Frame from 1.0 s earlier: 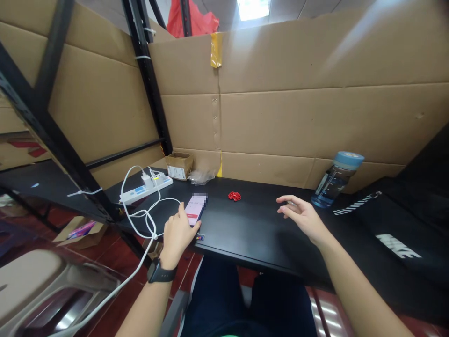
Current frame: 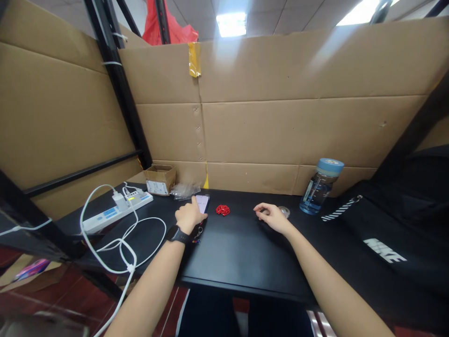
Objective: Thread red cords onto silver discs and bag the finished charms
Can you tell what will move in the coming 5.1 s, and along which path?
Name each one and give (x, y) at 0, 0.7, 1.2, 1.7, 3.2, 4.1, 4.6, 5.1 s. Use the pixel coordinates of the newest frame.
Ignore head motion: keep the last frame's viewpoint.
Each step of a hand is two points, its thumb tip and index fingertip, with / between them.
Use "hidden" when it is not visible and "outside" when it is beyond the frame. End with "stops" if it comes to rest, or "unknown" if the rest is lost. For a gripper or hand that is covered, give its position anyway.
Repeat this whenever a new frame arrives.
smartphone with keychain: (201, 204) (197, 208) (197, 208) (197, 208) (170, 212) stops
left hand: (206, 215)/(195, 202) (187, 198)/(182, 183) (191, 196)/(187, 190) (189, 197)/(184, 187) (177, 217)/(165, 200) (180, 213)/(165, 199) (178, 215)/(164, 200) (178, 207)/(165, 196)
right hand: (256, 214)/(255, 212) (261, 216)/(259, 214) (261, 217)/(259, 216) (261, 217)/(259, 217) (259, 221)/(257, 220) (260, 222)/(258, 221) (259, 223)/(257, 222) (271, 213)/(268, 211)

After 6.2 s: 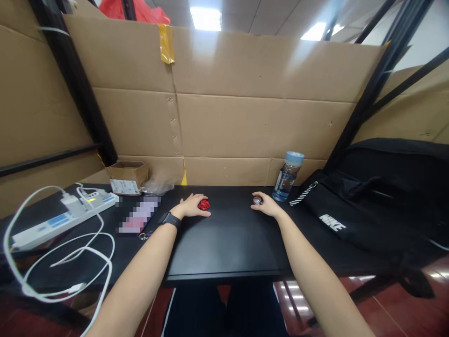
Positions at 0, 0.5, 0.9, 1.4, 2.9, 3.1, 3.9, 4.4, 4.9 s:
silver disc: (257, 200) (258, 197) (271, 195) (259, 197) (246, 197) (230, 197) stops
left hand: (210, 216)/(207, 200) (210, 216)/(207, 199) (210, 217)/(208, 199) (210, 216)/(208, 199) (200, 204)/(202, 194) (197, 201)/(200, 199) (199, 202)/(199, 204) (200, 198)/(200, 201) (204, 199)/(205, 199)
right hand: (251, 208)/(252, 195) (256, 198)/(257, 195) (266, 197)/(267, 194) (253, 202)/(253, 195) (246, 202)/(243, 194) (230, 204)/(225, 193) stops

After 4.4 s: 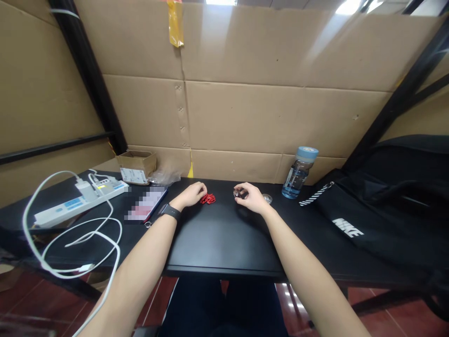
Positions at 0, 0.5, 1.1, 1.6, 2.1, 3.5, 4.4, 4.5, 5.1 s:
silver disc: (239, 193) (238, 193) (237, 194) (234, 191) (231, 189) (229, 193) stops
red cord: hidden hidden (204, 198) (205, 187) (229, 192) stops
left hand: (206, 191)/(205, 195) (210, 193)/(210, 192) (203, 200)/(199, 198) (206, 190)/(206, 188) (229, 192)/(228, 191) (226, 194)/(226, 191) (224, 194)/(222, 190) (224, 194)/(224, 191) (227, 192)/(225, 191)
right hand: (237, 200)/(235, 190) (235, 199)/(233, 190) (234, 200)/(232, 192) (231, 198)/(231, 189) (233, 197)/(232, 182) (227, 198)/(229, 187) (225, 201)/(227, 187) (225, 200)/(229, 187) (230, 189)/(230, 186)

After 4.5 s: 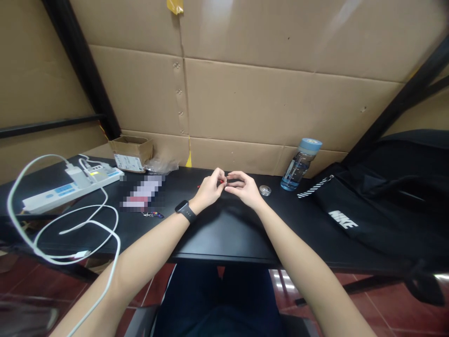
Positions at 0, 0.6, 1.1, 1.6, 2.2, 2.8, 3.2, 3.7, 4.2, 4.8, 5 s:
silver disc: (227, 182) (228, 184) (223, 184) (220, 182) (225, 183) (225, 182) (234, 189) (244, 186) stops
red cord: (224, 181) (226, 183) (225, 183) (224, 180) (230, 181) (231, 182) (239, 185) (248, 183) stops
left hand: (224, 184)/(224, 181) (227, 182)/(226, 181) (229, 192)/(233, 178) (229, 192)/(230, 178) (230, 192)/(234, 183) (228, 190)/(231, 179) (225, 191)/(227, 178) (222, 187)/(224, 179) (215, 182)/(218, 177) stops
right hand: (226, 190)/(229, 177) (231, 179)/(230, 176) (230, 181)/(229, 176) (228, 185)/(227, 185) (230, 186)/(230, 185) (234, 184)/(234, 185) (239, 186)/(239, 186) (249, 184)/(249, 185) (259, 183)/(255, 180) (263, 195)/(260, 185) (263, 195)/(260, 185)

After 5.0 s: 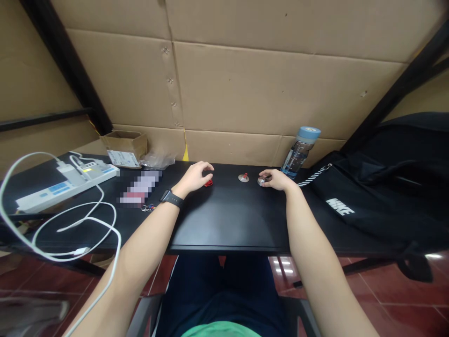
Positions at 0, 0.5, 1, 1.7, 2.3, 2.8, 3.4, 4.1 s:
silver disc: (262, 181) (262, 180) (263, 169) (249, 168) (234, 174) stops
red cord: hidden hidden hidden (202, 178) (217, 175) (219, 177) stops
left hand: (211, 175)/(213, 172) (211, 175)/(213, 172) (199, 174)/(205, 171) (203, 179)/(203, 178) (217, 178)/(212, 177) (222, 178)/(218, 178) (222, 175)/(221, 176) (224, 178)/(223, 177)
right hand: (262, 186)/(259, 176) (263, 186)/(259, 177) (262, 175)/(259, 164) (247, 171)/(242, 164) (232, 180)/(229, 169) stops

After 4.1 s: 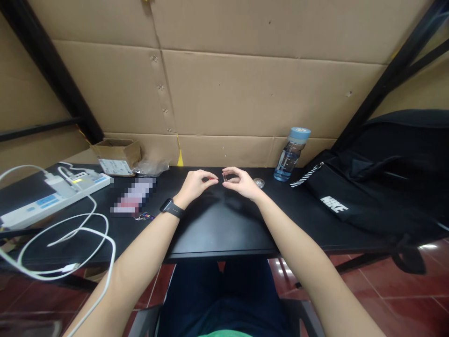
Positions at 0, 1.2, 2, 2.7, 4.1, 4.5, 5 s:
silver disc: (224, 177) (222, 176) (222, 175) (219, 176) (220, 180) (228, 184) (229, 187)
red cord: (216, 179) (218, 176) (217, 176) (215, 179) (225, 180) (232, 179) (233, 183)
left hand: (218, 181)/(218, 180) (220, 177)/(221, 175) (219, 177)/(220, 177) (217, 172)/(216, 172) (223, 188)/(222, 177) (220, 191)/(222, 189) (222, 194)/(225, 193)
right hand: (223, 185)/(223, 172) (222, 186)/(223, 171) (221, 187)/(222, 172) (220, 187)/(219, 170) (228, 179)/(227, 183) (231, 182)/(231, 184) (237, 179)/(234, 179)

